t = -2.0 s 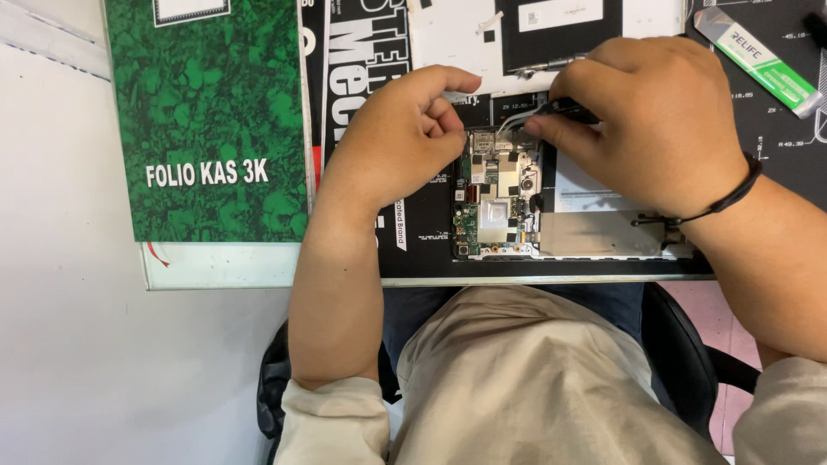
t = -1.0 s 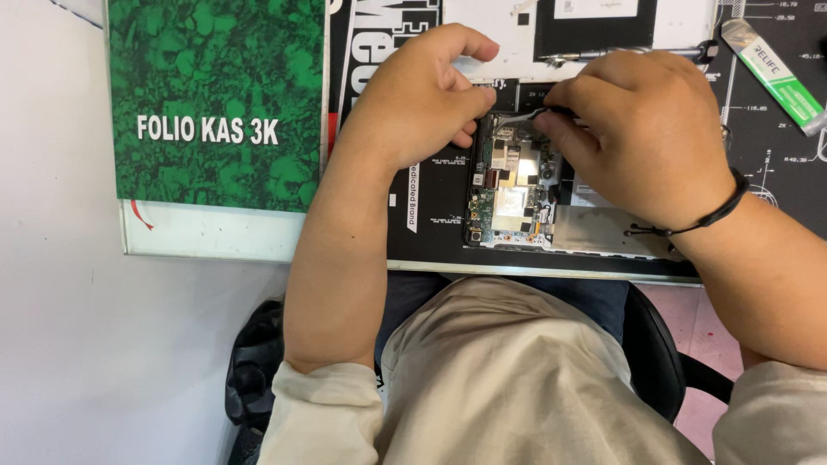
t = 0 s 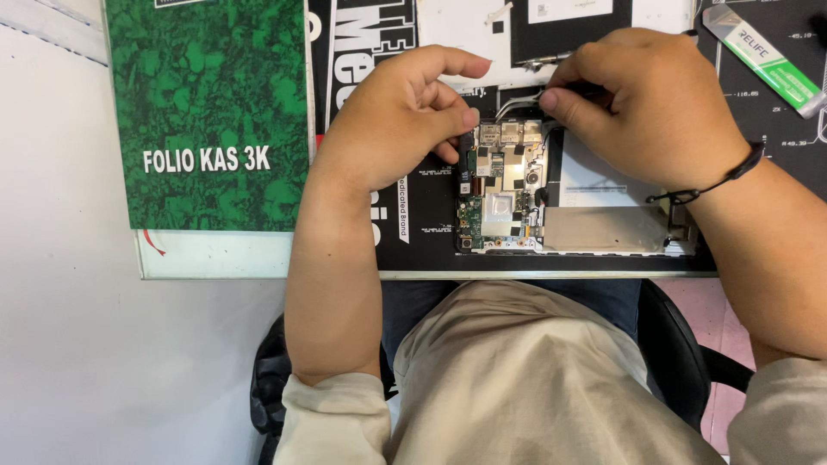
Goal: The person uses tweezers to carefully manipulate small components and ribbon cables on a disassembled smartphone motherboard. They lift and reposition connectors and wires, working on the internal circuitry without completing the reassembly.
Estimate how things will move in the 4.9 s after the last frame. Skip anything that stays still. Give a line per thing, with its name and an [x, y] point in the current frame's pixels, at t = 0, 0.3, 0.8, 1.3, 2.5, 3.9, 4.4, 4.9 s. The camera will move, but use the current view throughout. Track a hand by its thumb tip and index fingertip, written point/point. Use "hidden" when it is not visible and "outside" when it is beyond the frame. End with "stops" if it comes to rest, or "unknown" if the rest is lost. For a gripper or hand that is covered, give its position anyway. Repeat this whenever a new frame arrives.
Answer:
curved black metal tweezers: [549, 94] [560, 92] [569, 91] [579, 89] [579, 89] [529, 104] [568, 68] [560, 135]
small black flex cable module: [468, 149] [484, 138] [512, 79] [537, 57] hidden hidden hidden hidden
left hand: [476, 112]/[487, 65] [478, 86]/[480, 41] [475, 47]/[459, 13] [478, 67]/[462, 11] [480, 58]/[464, 17] [471, 182]/[509, 115] [466, 182]/[471, 122] [468, 186]/[476, 128]
right hand: [549, 101]/[563, 83] [551, 100]/[564, 86] [554, 112]/[547, 87] [576, 78]/[599, 42] unknown

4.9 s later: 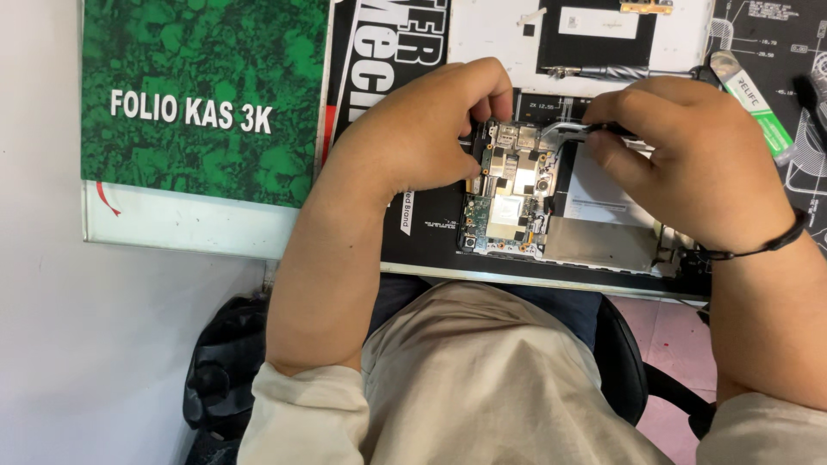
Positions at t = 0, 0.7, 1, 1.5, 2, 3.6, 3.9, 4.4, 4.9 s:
curved black metal tweezers: [600, 129] [602, 156] [586, 147] [581, 146] [592, 139] [616, 144] [620, 148] hidden hidden
left hand: [475, 177]/[496, 118] [478, 176]/[499, 120] [477, 177]/[500, 121] [470, 161]/[512, 115] [470, 167]/[513, 121] [478, 172]/[494, 141] [485, 172]/[495, 143] unknown
right hand: [594, 143]/[599, 121] [586, 169]/[592, 148] [566, 157]/[567, 138] [548, 158]/[568, 140] [554, 150]/[574, 142] [578, 158]/[607, 140] [569, 161]/[603, 140] [469, 192]/[477, 159] [485, 210]/[496, 197]

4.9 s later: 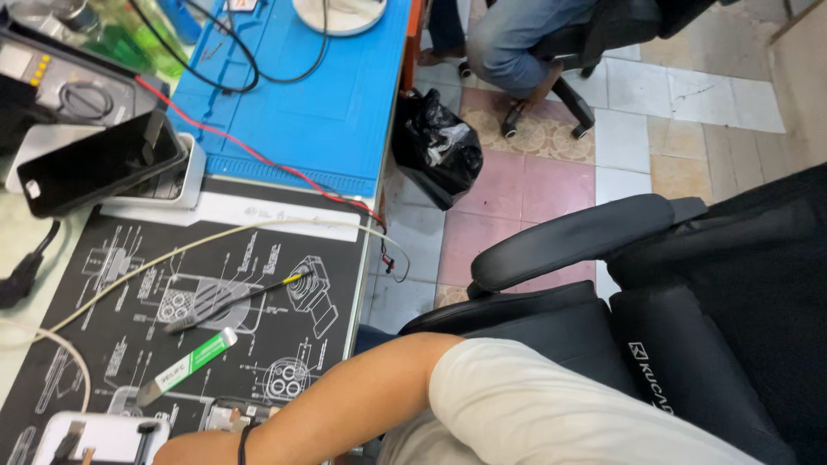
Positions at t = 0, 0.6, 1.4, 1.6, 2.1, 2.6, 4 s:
curved black metal tweezers: hidden [150, 348] hidden hidden hidden hidden outside
left hand: [200, 430]/[169, 419] [123, 455]/[101, 410] outside outside outside outside outside
right hand: outside [141, 371]/[152, 345] outside outside outside outside outside

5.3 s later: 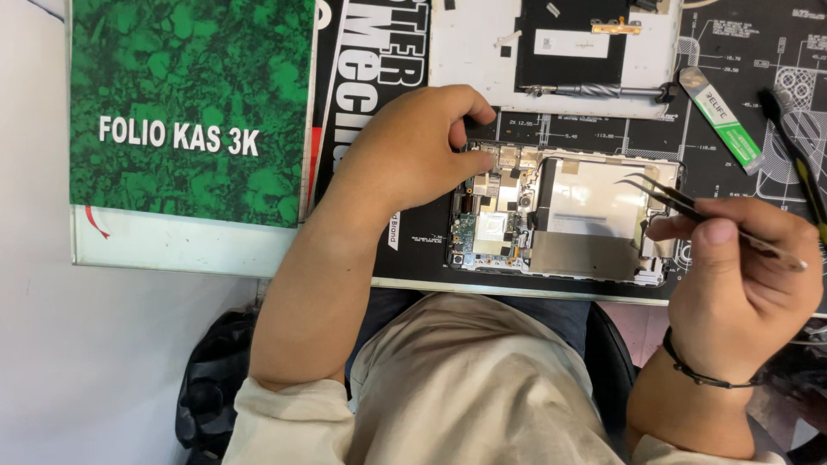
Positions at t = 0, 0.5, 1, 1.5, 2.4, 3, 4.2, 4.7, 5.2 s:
curved black metal tweezers: [704, 217] [686, 219] [562, 237] [535, 240] [525, 238] [531, 242] [556, 229] [563, 209] [630, 218]
left hand: [485, 167]/[484, 122] [484, 166]/[494, 120] [479, 179]/[493, 128] [478, 178]/[493, 128] [478, 180]/[493, 129] [481, 182]/[492, 128] [477, 188]/[495, 128] [474, 192]/[495, 133] [488, 198]/[500, 132]
right hand: [699, 221]/[710, 222] [665, 223]/[703, 220] [544, 231]/[574, 227] [522, 236]/[534, 223] [515, 237]/[526, 217] [520, 240]/[530, 222] [539, 225]/[555, 211] [544, 211]/[551, 197] [610, 222]/[628, 210]

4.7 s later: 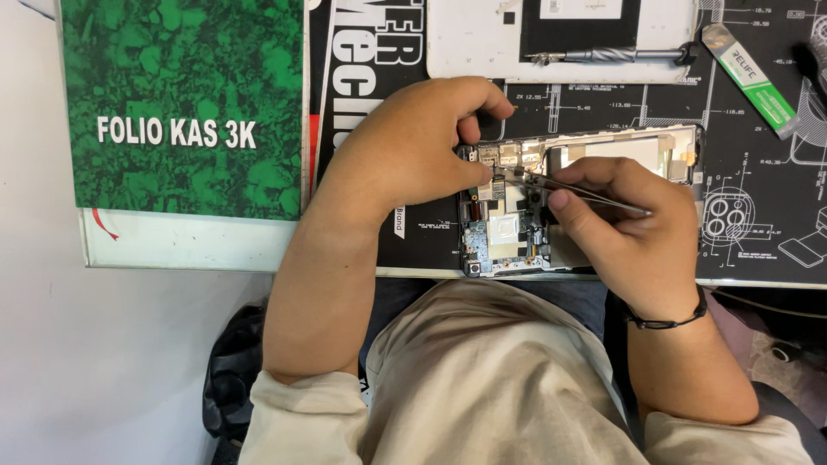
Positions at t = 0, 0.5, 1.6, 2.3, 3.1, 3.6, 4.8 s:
curved black metal tweezers: [579, 192] [653, 199] [613, 218] [618, 209] [613, 211] [610, 217] [613, 227]
left hand: [482, 179]/[502, 115] [498, 186]/[507, 114] [497, 178]/[507, 113] [496, 200]/[512, 120] [502, 216]/[522, 166] [512, 194]/[509, 163] [530, 255]/[523, 170]
right hand: [559, 196]/[566, 180] [631, 205]/[651, 190] [586, 220]/[599, 205] [597, 209]/[593, 194] [590, 215]/[590, 196] [585, 221]/[586, 206] [582, 223]/[586, 210]

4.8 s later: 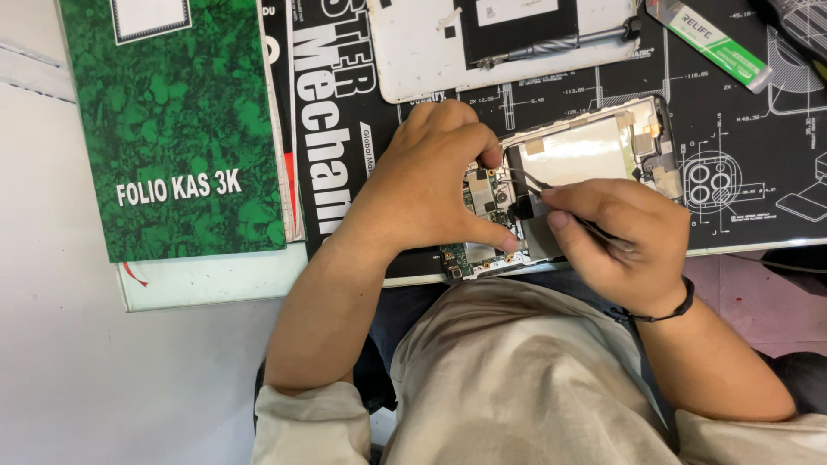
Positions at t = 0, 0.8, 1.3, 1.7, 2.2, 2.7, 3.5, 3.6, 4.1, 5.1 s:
curved black metal tweezers: [571, 213] [564, 224] [565, 226] [568, 220] [572, 216] [644, 172] [558, 179] stops
opened smartphone chassis: [557, 189] [560, 189] [561, 189] [560, 186] [552, 188] [534, 195] [535, 194] [535, 194] [540, 194] [544, 193]
green smartphone motherboard: [481, 207] [482, 211] [483, 210] [482, 213] [472, 220] stops
left hand: [509, 250]/[487, 170] [509, 246]/[488, 173] [512, 248]/[488, 174] [523, 232]/[492, 172] [498, 196]/[499, 158] [486, 188]/[495, 163] [486, 184]/[482, 175] [486, 184]/[482, 175] [481, 188]/[484, 175] [495, 192]/[497, 153]
right hand: [555, 211]/[555, 199] [537, 223]/[548, 202] [538, 225]/[550, 204] [550, 216]/[560, 202] [569, 205]/[578, 193] [659, 166]/[656, 166] [503, 278]/[509, 225] [499, 280]/[506, 216] [505, 279]/[506, 213] [494, 269]/[504, 208]

